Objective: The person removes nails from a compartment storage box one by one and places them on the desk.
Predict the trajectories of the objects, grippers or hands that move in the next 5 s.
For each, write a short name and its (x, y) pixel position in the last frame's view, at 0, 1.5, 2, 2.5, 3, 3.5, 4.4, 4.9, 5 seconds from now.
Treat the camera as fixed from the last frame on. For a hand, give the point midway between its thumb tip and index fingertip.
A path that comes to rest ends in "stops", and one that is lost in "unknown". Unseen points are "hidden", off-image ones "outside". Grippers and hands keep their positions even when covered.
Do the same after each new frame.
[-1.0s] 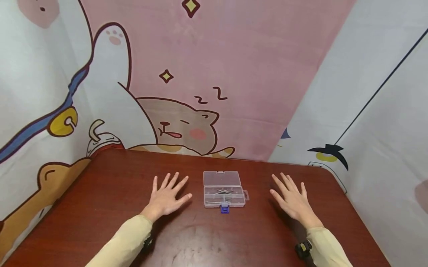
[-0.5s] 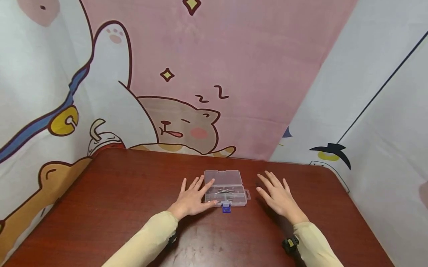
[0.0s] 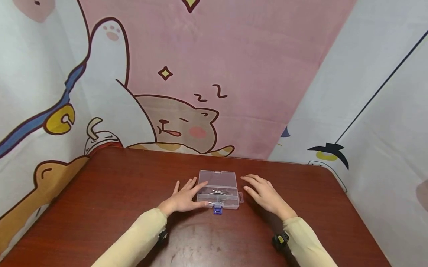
long silver nail: hidden (215, 190) (218, 190) (229, 188) (236, 187) (246, 186) (259, 185) stops
right hand: (247, 184) (223, 193) (229, 192) (240, 191) (247, 188) (259, 187) (272, 186) stops

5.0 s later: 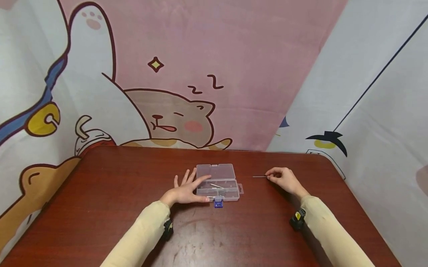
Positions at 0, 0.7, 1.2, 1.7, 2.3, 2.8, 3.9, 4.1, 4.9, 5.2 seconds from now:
long silver nail: (217, 185) (217, 185) (217, 185) (217, 185) (216, 186) (218, 187) (219, 185) (219, 182) (229, 175) (239, 176)
right hand: (272, 177) (259, 175) (239, 182) (229, 186) (223, 188) (223, 188) (225, 186) (225, 183) (236, 177) (246, 177)

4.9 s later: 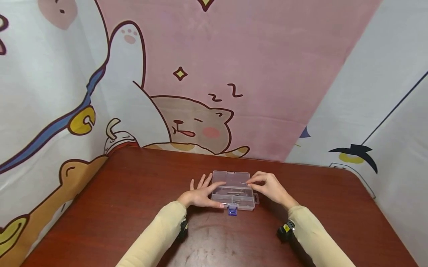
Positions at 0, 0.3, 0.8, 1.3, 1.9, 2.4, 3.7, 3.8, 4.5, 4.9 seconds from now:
long silver nail: (245, 183) (255, 185) (269, 184) (275, 185) (274, 186) hidden (276, 187) stops
right hand: (252, 186) (262, 187) (277, 186) (281, 187) (281, 188) (274, 187) (242, 192) (241, 192) (238, 194) (237, 195)

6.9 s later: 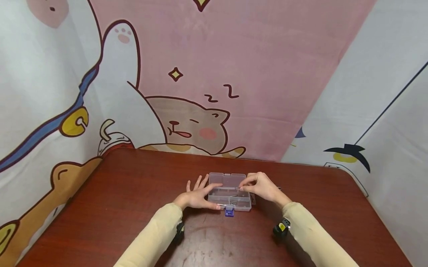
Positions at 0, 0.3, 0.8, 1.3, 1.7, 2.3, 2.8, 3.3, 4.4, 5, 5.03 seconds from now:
long silver nail: (239, 188) (245, 186) (257, 184) (263, 185) (266, 186) (267, 187) stops
right hand: (244, 189) (250, 188) (261, 185) (267, 186) (270, 188) (273, 188) (273, 186) (260, 191) (240, 192) (235, 196) (235, 196)

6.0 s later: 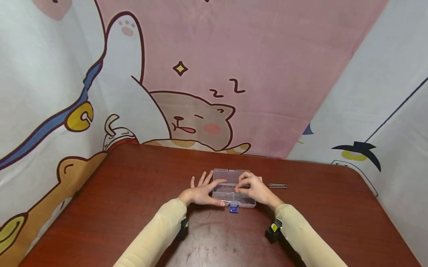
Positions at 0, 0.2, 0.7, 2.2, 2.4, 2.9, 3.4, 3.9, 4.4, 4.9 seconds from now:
long silver nail: (233, 191) (232, 190) (238, 186) (276, 186) (276, 188) stops
right hand: (239, 192) (240, 192) (248, 187) (284, 186) (285, 187) (284, 189) (279, 190) (271, 191) (262, 191) (253, 190)

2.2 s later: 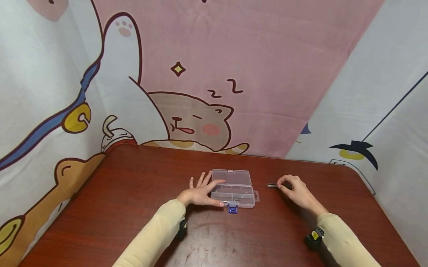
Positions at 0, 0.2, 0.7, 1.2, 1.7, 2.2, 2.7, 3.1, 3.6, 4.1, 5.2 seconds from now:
long silver nail: hidden hidden hidden hidden hidden hidden hidden hidden (233, 192) (234, 193) (249, 189)
right hand: (283, 186) (284, 187) (283, 189) (278, 189) (269, 191) (261, 190) (252, 190) (243, 192) (237, 195) (238, 197) (258, 184)

